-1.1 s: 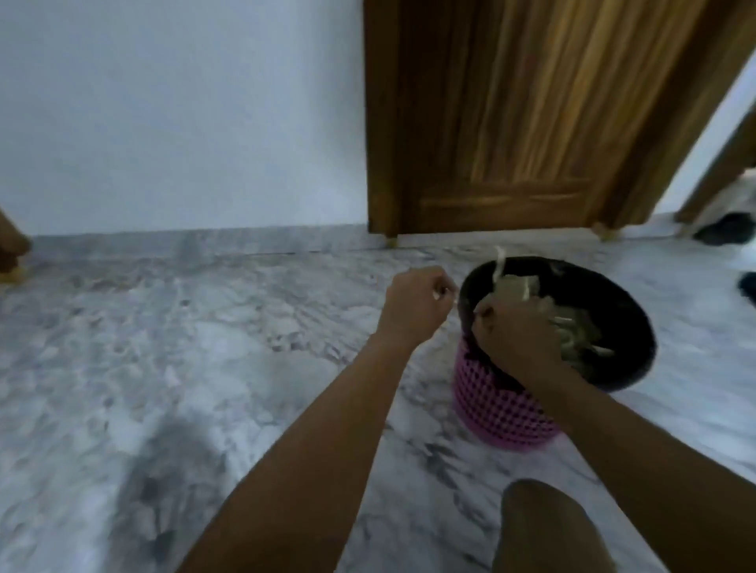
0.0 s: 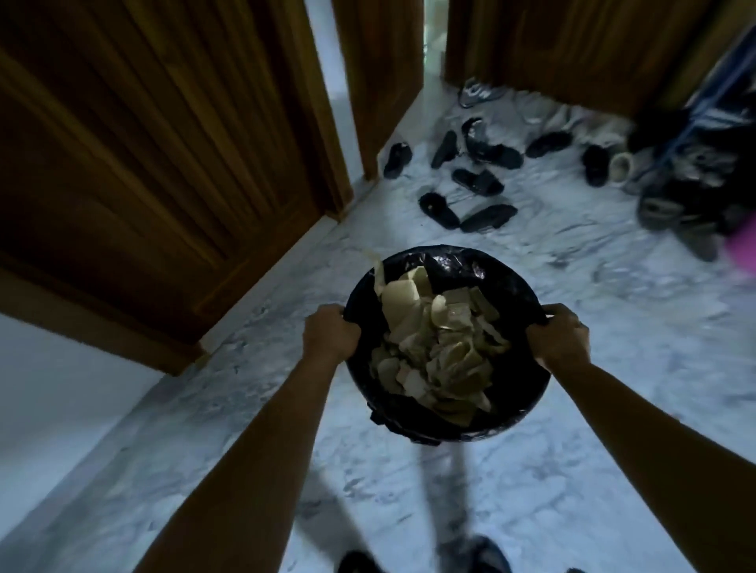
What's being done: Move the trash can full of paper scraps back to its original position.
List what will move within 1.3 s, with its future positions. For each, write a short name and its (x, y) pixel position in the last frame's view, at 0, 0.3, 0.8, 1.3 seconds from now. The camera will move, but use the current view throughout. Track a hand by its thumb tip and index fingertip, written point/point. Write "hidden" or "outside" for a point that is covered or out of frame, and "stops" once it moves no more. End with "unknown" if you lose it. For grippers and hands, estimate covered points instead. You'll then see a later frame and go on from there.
pink trash can with black liner and paper scraps: (446, 344) (689, 284) outside outside
left hand: (349, 328)/(350, 331) (591, 206)/(569, 225) outside outside
right hand: (533, 328)/(540, 313) outside outside outside

